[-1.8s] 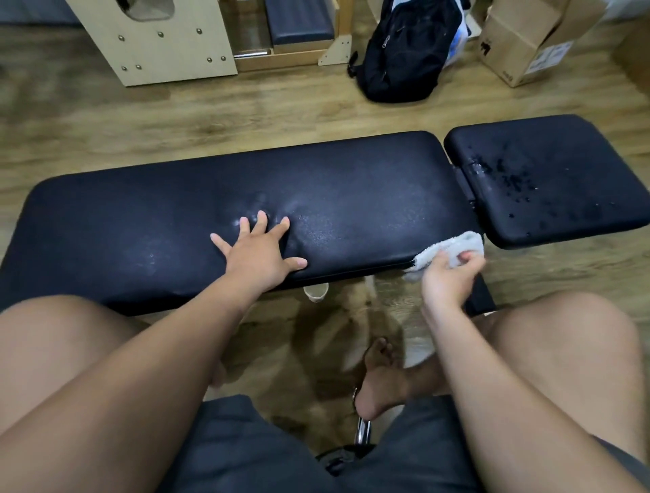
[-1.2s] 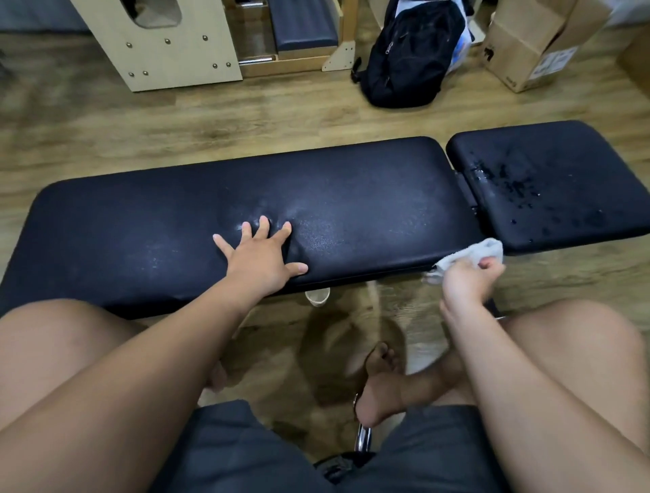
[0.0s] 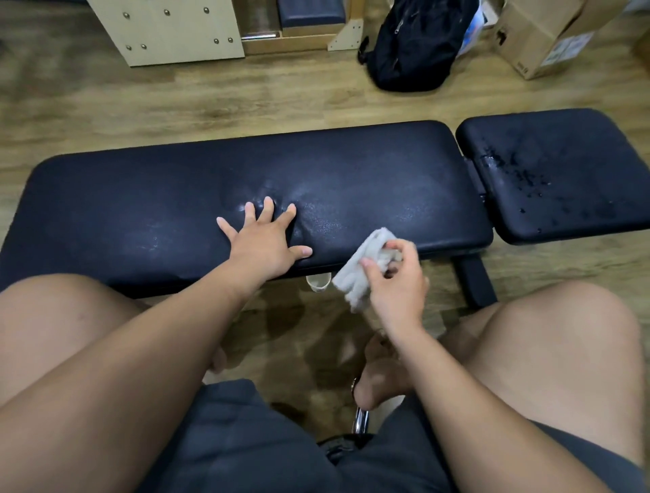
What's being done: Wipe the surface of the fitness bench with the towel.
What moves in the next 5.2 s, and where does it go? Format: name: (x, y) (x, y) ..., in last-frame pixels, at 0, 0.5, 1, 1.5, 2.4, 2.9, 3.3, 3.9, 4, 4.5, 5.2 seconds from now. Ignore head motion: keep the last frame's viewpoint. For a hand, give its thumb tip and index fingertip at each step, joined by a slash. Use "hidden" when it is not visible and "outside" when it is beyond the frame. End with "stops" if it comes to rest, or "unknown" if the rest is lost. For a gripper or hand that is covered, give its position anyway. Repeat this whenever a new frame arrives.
small white towel: (366, 266) (339, 245) (378, 246) (325, 261) (330, 253) (257, 252) (326, 211) (221, 231) (226, 228) (303, 149) (207, 218)
left hand: (310, 244)/(292, 202) (309, 244)/(291, 202) (310, 244)/(291, 202) (308, 243)/(291, 203) (289, 276)/(280, 241) (247, 298)/(247, 267) (264, 292)/(261, 256) (225, 282)/(225, 267) (221, 281)/(219, 264) (229, 272)/(221, 256) (228, 258)/(212, 232)
right hand: (365, 260)/(382, 252) (333, 282)/(321, 251) (380, 272)/(375, 242) (335, 298)/(333, 272) (326, 282)/(325, 246) (261, 277)/(256, 270) (333, 228)/(328, 202) (236, 251)/(225, 235) (235, 238)/(233, 222) (287, 186)/(280, 179) (231, 243)/(216, 226)

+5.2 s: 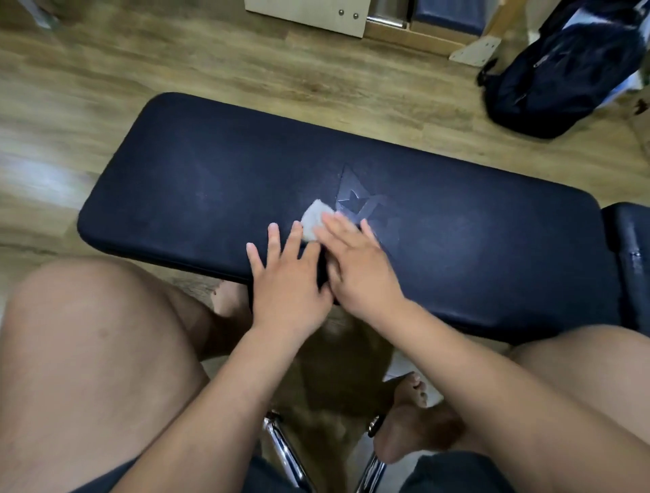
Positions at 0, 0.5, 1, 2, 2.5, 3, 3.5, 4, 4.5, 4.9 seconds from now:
small white towel: (318, 220) (497, 236) (617, 246) (458, 155) (520, 176) (263, 112) (151, 92) (280, 157) (279, 233) (278, 221)
left hand: (330, 272)/(318, 236) (359, 295)/(351, 261) (337, 234)/(351, 161) (330, 235)/(350, 164) (334, 231)/(342, 166) (186, 182)/(174, 163) (188, 180)/(182, 167) (226, 205)/(222, 187) (283, 270)/(280, 236) (309, 256)/(299, 224)
right hand: (336, 256)/(322, 230) (509, 265)/(497, 246) (607, 284)/(608, 264) (442, 178)/(444, 157) (451, 151)/(455, 161) (216, 110)/(238, 112) (147, 100)/(160, 104) (288, 188)/(278, 171) (332, 238)/(317, 204) (341, 254)/(347, 229)

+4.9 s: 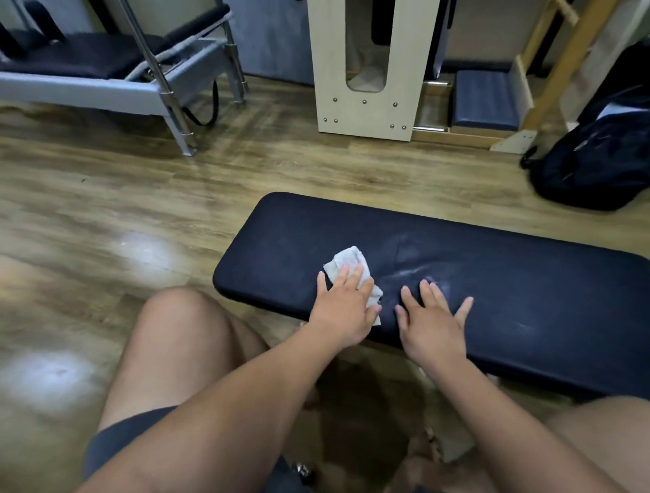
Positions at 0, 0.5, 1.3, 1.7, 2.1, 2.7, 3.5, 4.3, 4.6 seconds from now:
small white towel: (351, 276) (287, 276) (257, 204) (247, 229) (227, 287) (272, 300) (321, 314) (557, 320) (515, 320)
left hand: (376, 303)/(367, 280) (295, 302)/(300, 286) (267, 225)/(267, 203) (241, 227)/(249, 233) (214, 278)/(223, 284) (268, 307)/(271, 295) (283, 289)/(319, 322) (372, 328)/(362, 320) (369, 332)/(363, 316)
right hand: (402, 303)/(406, 285) (396, 297)/(404, 286) (262, 300)/(276, 265) (263, 313)/(276, 266) (262, 314)/(280, 270) (355, 352)/(353, 330) (324, 328)/(327, 314) (582, 306)/(595, 323) (531, 337)/(535, 321)

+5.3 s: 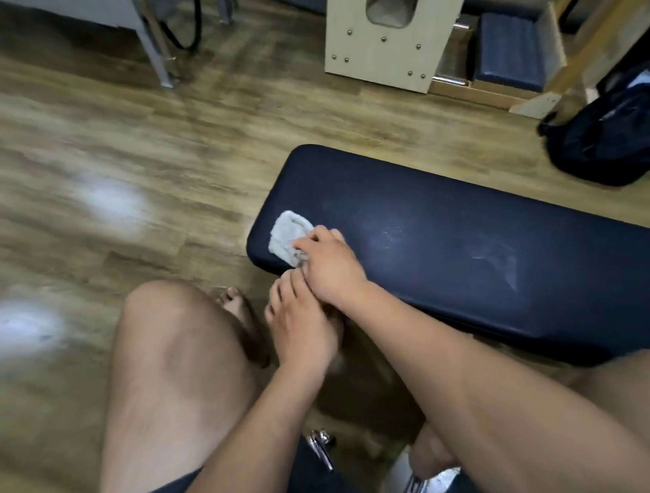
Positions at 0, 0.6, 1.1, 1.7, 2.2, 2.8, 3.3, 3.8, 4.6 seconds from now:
small white towel: (290, 238) (512, 267) outside (355, 233) outside outside outside outside outside
left hand: (327, 307)/(300, 274) (409, 303)/(375, 259) (406, 299)/(373, 261) (391, 308)/(374, 260) (467, 320)/(461, 281) (489, 320)/(488, 294) (495, 326)/(482, 313) (607, 359)/(608, 321) outside
right hand: (305, 257)/(294, 243) (522, 302)/(517, 285) outside (381, 260)/(374, 243) outside outside outside outside outside

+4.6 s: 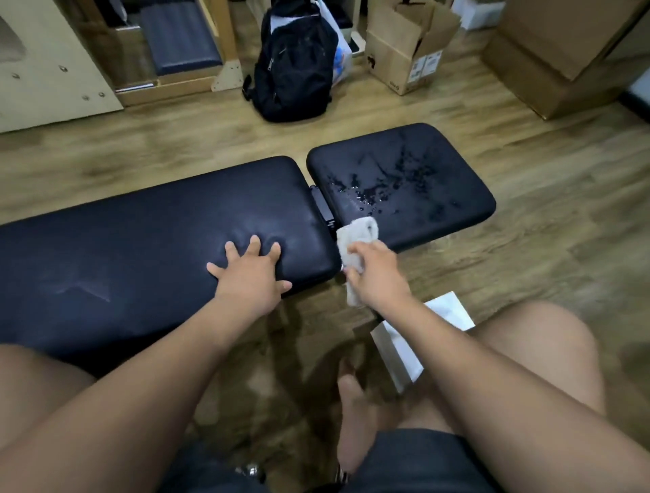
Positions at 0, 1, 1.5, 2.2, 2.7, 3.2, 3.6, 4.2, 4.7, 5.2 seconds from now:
small white towel: (356, 249) (435, 211) (383, 231) (349, 286) (415, 228) (461, 221) (354, 271) (451, 223) (448, 218) (391, 235)
left hand: (289, 281)/(277, 243) (286, 281)/(275, 243) (286, 280)/(274, 243) (286, 280)/(275, 244) (285, 280)/(275, 243) (286, 282)/(276, 245) (288, 290)/(299, 206) stops
right hand: (350, 266)/(351, 250) (440, 233)/(429, 210) (392, 253)/(380, 226) (345, 279)/(355, 288) (405, 221)/(408, 223) (471, 222)/(490, 207) (371, 271)/(368, 277) (453, 228)/(448, 235) (439, 221)/(441, 242) (389, 248)/(391, 247)

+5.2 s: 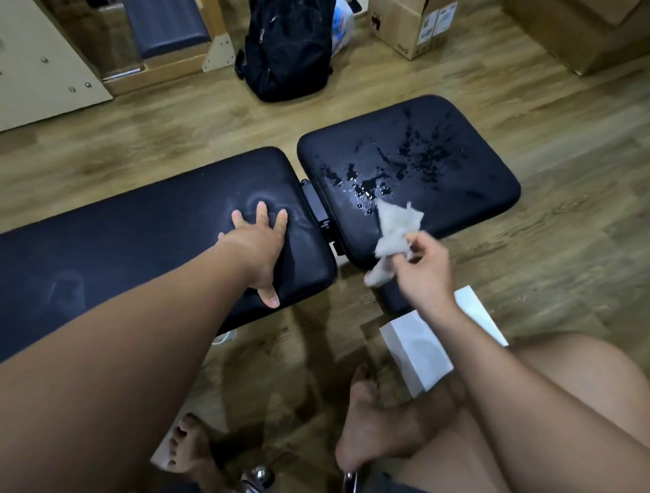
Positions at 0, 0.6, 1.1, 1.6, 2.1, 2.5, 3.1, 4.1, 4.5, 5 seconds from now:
small white towel: (394, 237) (389, 245) (424, 234) (455, 211) (463, 195) (513, 169) (484, 128) (405, 90) (294, 142) (288, 140)
left hand: (273, 307)/(283, 208) (272, 308)/(282, 210) (274, 306)/(282, 207) (274, 305)/(280, 206) (273, 305)/(282, 206) (286, 300)/(281, 208) (324, 224)/(306, 213) (324, 226)/(311, 214) stops
right hand: (391, 252)/(393, 251) (382, 258)/(381, 258) (403, 253)/(407, 243) (438, 235)/(439, 230) (477, 210)/(474, 201) (520, 181)/(510, 176) (480, 125)/(466, 124) (407, 91)/(408, 96) (311, 129)/(317, 137) (295, 135)/(307, 142)

